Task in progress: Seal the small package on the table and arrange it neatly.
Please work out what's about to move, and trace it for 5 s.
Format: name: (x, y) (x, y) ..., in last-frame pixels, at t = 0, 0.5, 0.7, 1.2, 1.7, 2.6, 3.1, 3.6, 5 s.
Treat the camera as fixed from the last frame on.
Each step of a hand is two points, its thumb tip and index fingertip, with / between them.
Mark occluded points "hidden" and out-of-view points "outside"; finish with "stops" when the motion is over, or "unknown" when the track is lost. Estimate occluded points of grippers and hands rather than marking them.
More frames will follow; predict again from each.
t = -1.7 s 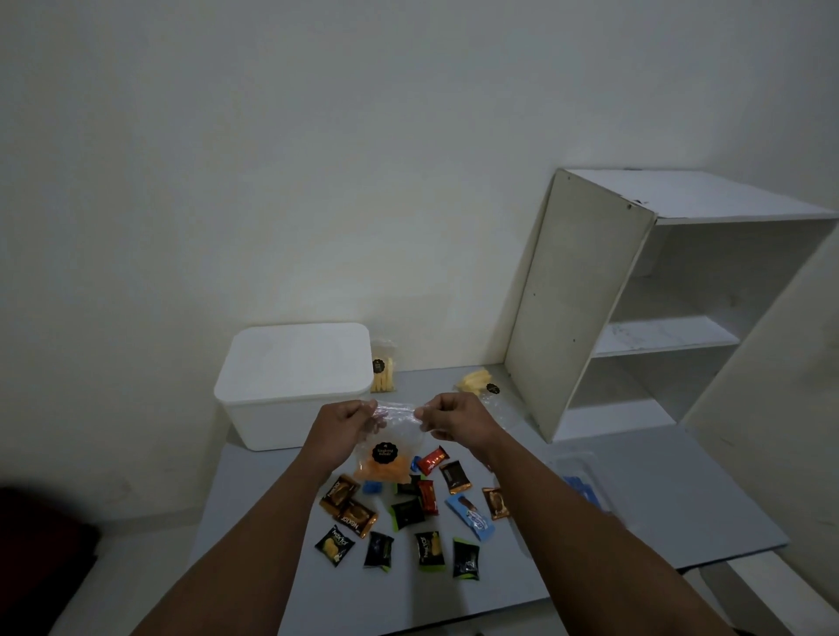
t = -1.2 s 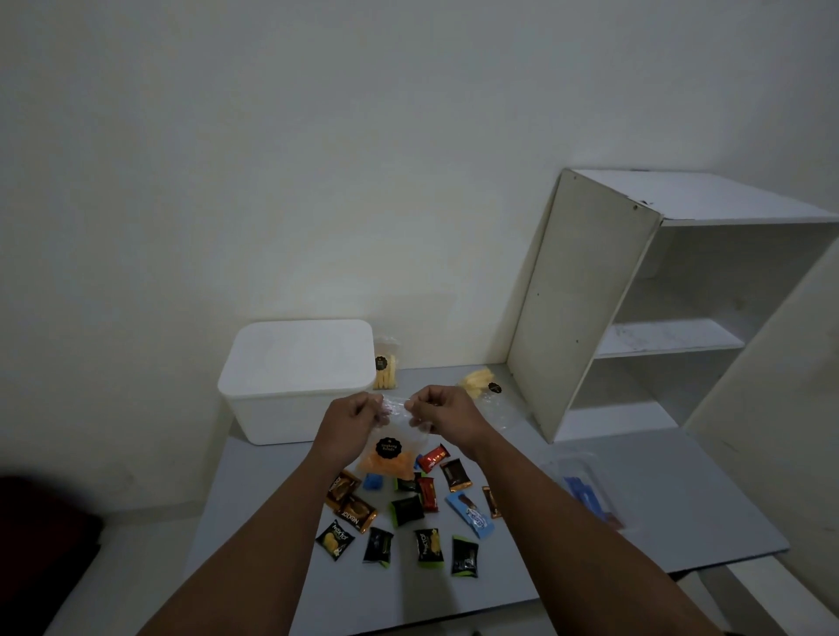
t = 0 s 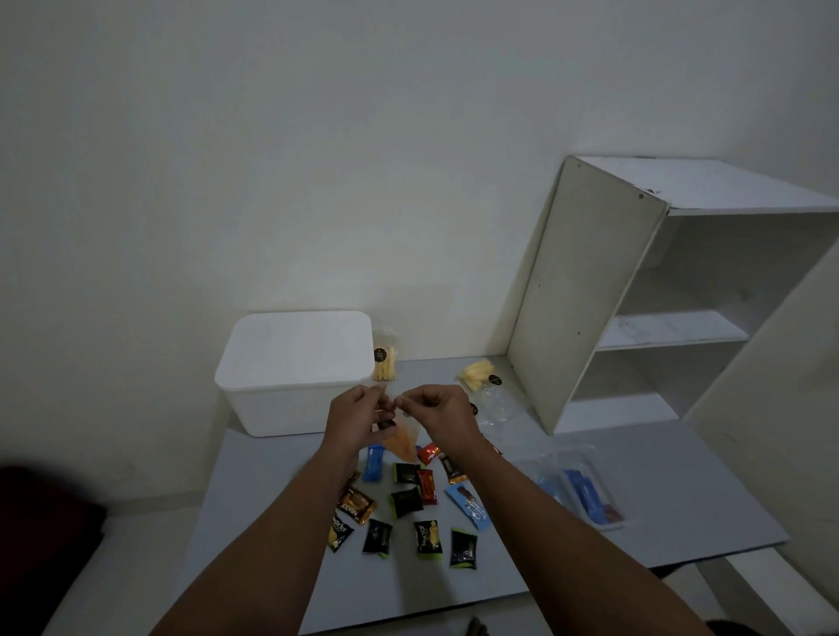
clear zip bag of orange snacks: (399, 434) (390, 430) (396, 443) (413, 416) (418, 417) (430, 357) (412, 363) stops
clear zip bag of dark snacks: hidden hidden hidden hidden hidden (455, 409) (455, 409) (455, 409) (467, 423)
left hand: (383, 390)/(387, 404) (388, 397)/(393, 407) (389, 402)/(396, 411) (413, 401)/(415, 406) (413, 377)/(419, 386) (420, 351)/(423, 353) (398, 351)/(396, 352) (399, 358)/(397, 359) (459, 410)/(460, 404)
right hand: (402, 401)/(397, 401) (405, 405)/(401, 410) (406, 407)/(404, 411) (420, 402)/(417, 403) (430, 397)/(426, 391) (441, 332)/(438, 336) (426, 353)/(423, 351) (450, 354)/(441, 350) (500, 428)/(508, 433)

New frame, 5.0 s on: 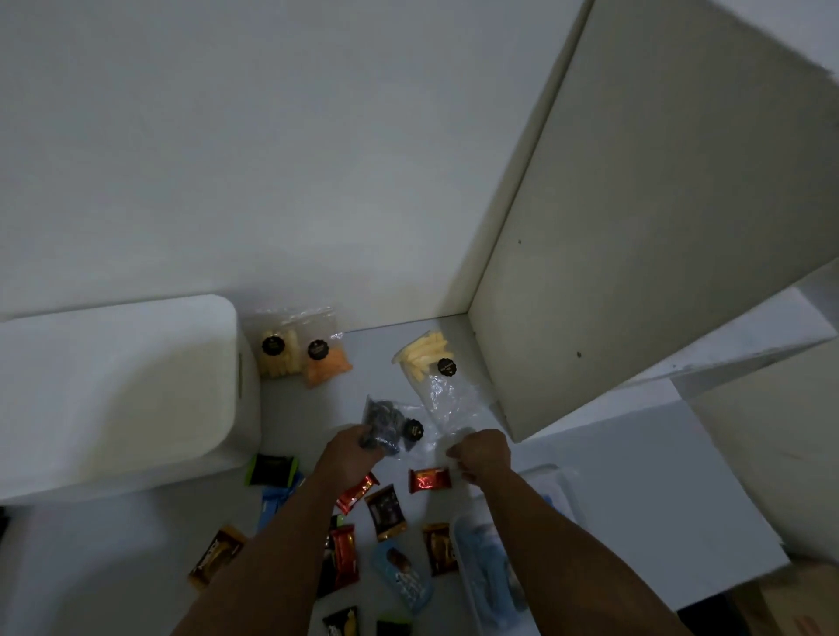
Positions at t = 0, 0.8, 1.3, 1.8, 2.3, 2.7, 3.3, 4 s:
clear zip bag of dark snacks: (406, 430) (397, 460) (277, 580) (302, 630) (341, 604) (393, 606) (448, 566) (457, 528)
left hand: (385, 449)/(386, 444) (339, 492)/(334, 471) (274, 590)/(269, 626) outside outside (388, 611)/(386, 628) (447, 566)/(455, 589) (466, 521)/(472, 537)
right hand: (447, 456)/(458, 459) (409, 458)/(409, 472) (295, 612)/(289, 623) outside/(327, 606) (361, 631)/(343, 609) (430, 585)/(414, 605) (473, 548)/(469, 537) (487, 512)/(486, 507)

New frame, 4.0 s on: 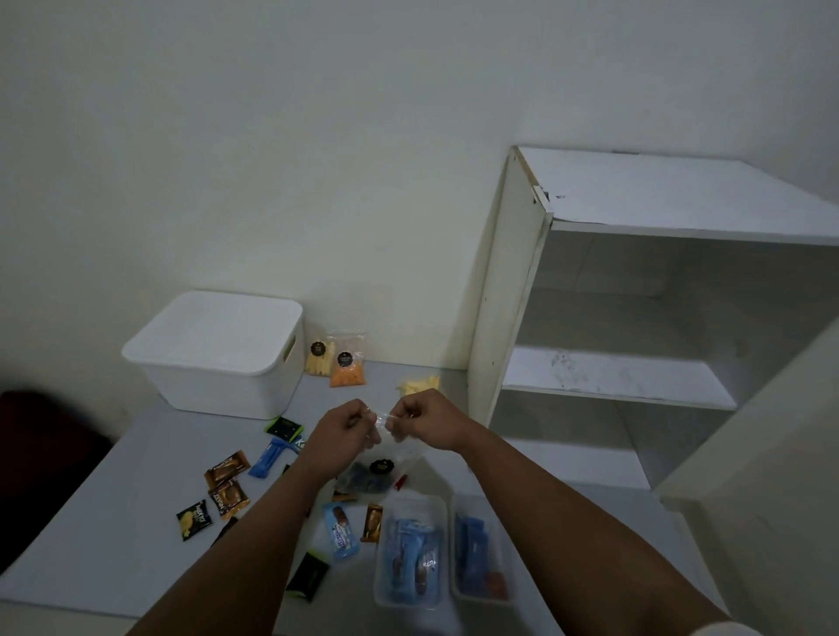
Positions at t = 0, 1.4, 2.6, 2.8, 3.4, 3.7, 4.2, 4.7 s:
clear zip bag of dark snacks: (379, 463) (333, 427) (291, 424) (296, 412) (287, 407) (280, 414) (270, 415) (278, 420)
left hand: (370, 415)/(372, 430) (319, 381)/(328, 394) (279, 372)/(288, 385) (279, 363)/(288, 379) (286, 368)/(287, 388) (284, 368)/(280, 387) (278, 377)/(272, 389) (281, 383)/(273, 397)
right hand: (389, 424)/(392, 428) (347, 384)/(351, 390) (310, 391)/(314, 404) (308, 383)/(312, 395) (283, 381)/(286, 383) (279, 376)/(282, 381) (273, 380)/(285, 383) (283, 396)/(280, 401)

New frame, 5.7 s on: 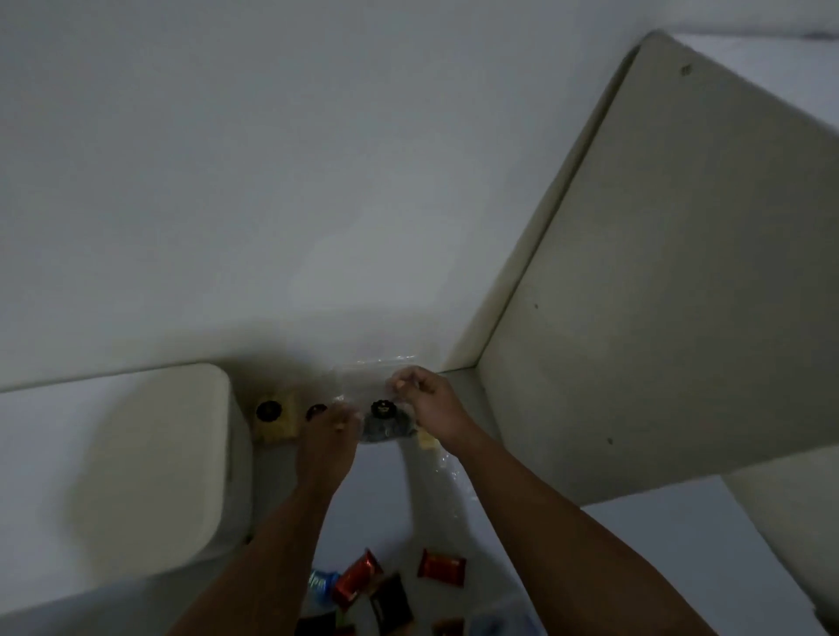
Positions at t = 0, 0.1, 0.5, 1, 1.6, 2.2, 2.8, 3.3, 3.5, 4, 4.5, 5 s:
clear zip bag of dark snacks: (380, 404) (376, 398) (372, 391) stops
clear zip bag of pale yellow snacks: (438, 452) (438, 452) (438, 452) (438, 452) (431, 451) (429, 490) outside outside outside outside outside outside
left hand: (357, 414)/(362, 423) (350, 409)/(355, 420) (344, 405)/(346, 403) (412, 484)/(407, 476) (403, 504)/(385, 466) (429, 517)/(407, 515) (343, 635)/outside outside outside/(274, 619) outside outside outside
right hand: (399, 388)/(391, 390) (393, 380)/(386, 383) (406, 390)/(403, 369) (462, 492)/(466, 481) (438, 497)/(443, 508) (436, 470)/(437, 479) (392, 596)/(390, 607) (375, 615)/(347, 597) outside outside outside outside

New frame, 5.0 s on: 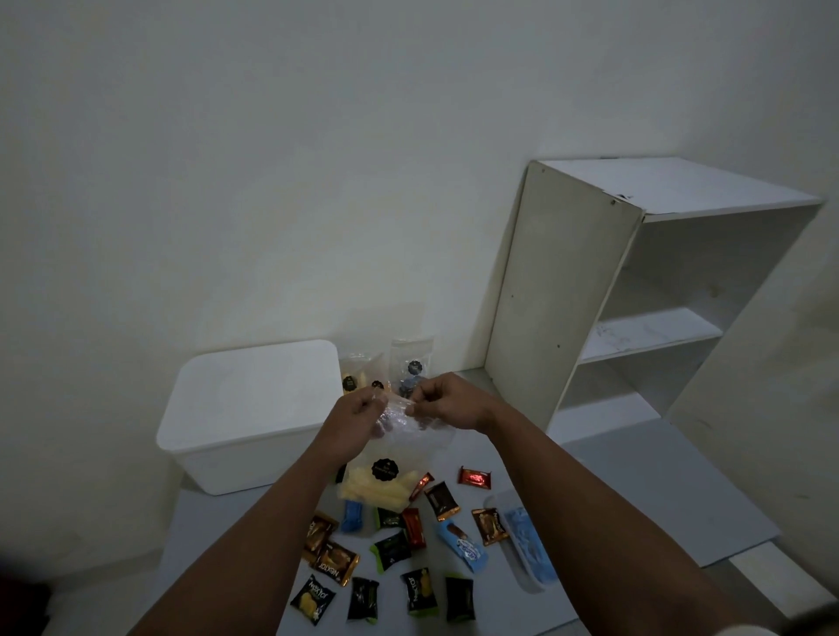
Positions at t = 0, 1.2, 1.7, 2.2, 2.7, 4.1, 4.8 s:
clear zip bag of pale yellow snacks: (389, 462) (384, 443) (387, 447) (390, 453) (390, 449) (421, 471) (499, 437)
left hand: (384, 397)/(386, 418) (369, 392)/(375, 402) (361, 395)/(372, 411) (382, 395)/(392, 412) (378, 392)/(389, 407) (425, 416)/(431, 431) (488, 393)/(480, 418)
right hand: (410, 412)/(416, 417) (418, 390)/(419, 400) (426, 397)/(424, 404) (415, 406)/(421, 415) (425, 402)/(428, 411) (456, 432)/(456, 445) (503, 403)/(505, 412)

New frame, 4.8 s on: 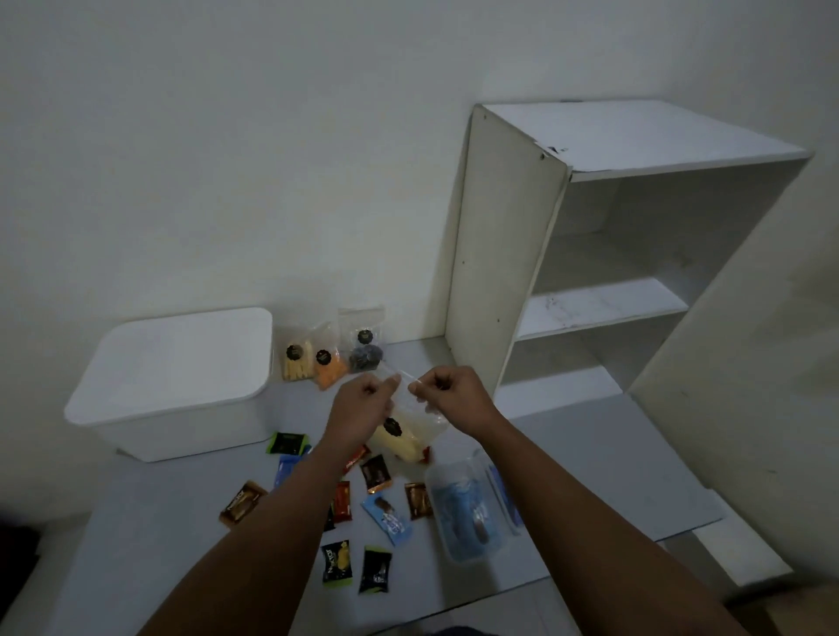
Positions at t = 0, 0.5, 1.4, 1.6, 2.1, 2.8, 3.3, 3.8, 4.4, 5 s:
clear zip bag of pale yellow snacks: (404, 422) (462, 416) (469, 398) (453, 380) (432, 374) (421, 396) (411, 353) (404, 330) stops
left hand: (396, 375)/(388, 401) (432, 372)/(438, 391) (453, 385)/(447, 385) (449, 380)/(452, 387) (425, 373)/(428, 379) (401, 361)/(387, 348) (382, 342)/(388, 345) (400, 344)/(391, 332) (394, 349)/(386, 346) (325, 420)/(316, 414)
right hand: (414, 386)/(417, 395) (436, 390)/(439, 392) (450, 373)/(450, 377) (451, 371)/(451, 374) (447, 390)/(444, 386) (433, 376)/(430, 381) (425, 356)/(423, 355) (423, 332)/(415, 331) (430, 351)/(440, 338) (378, 386)/(381, 374)

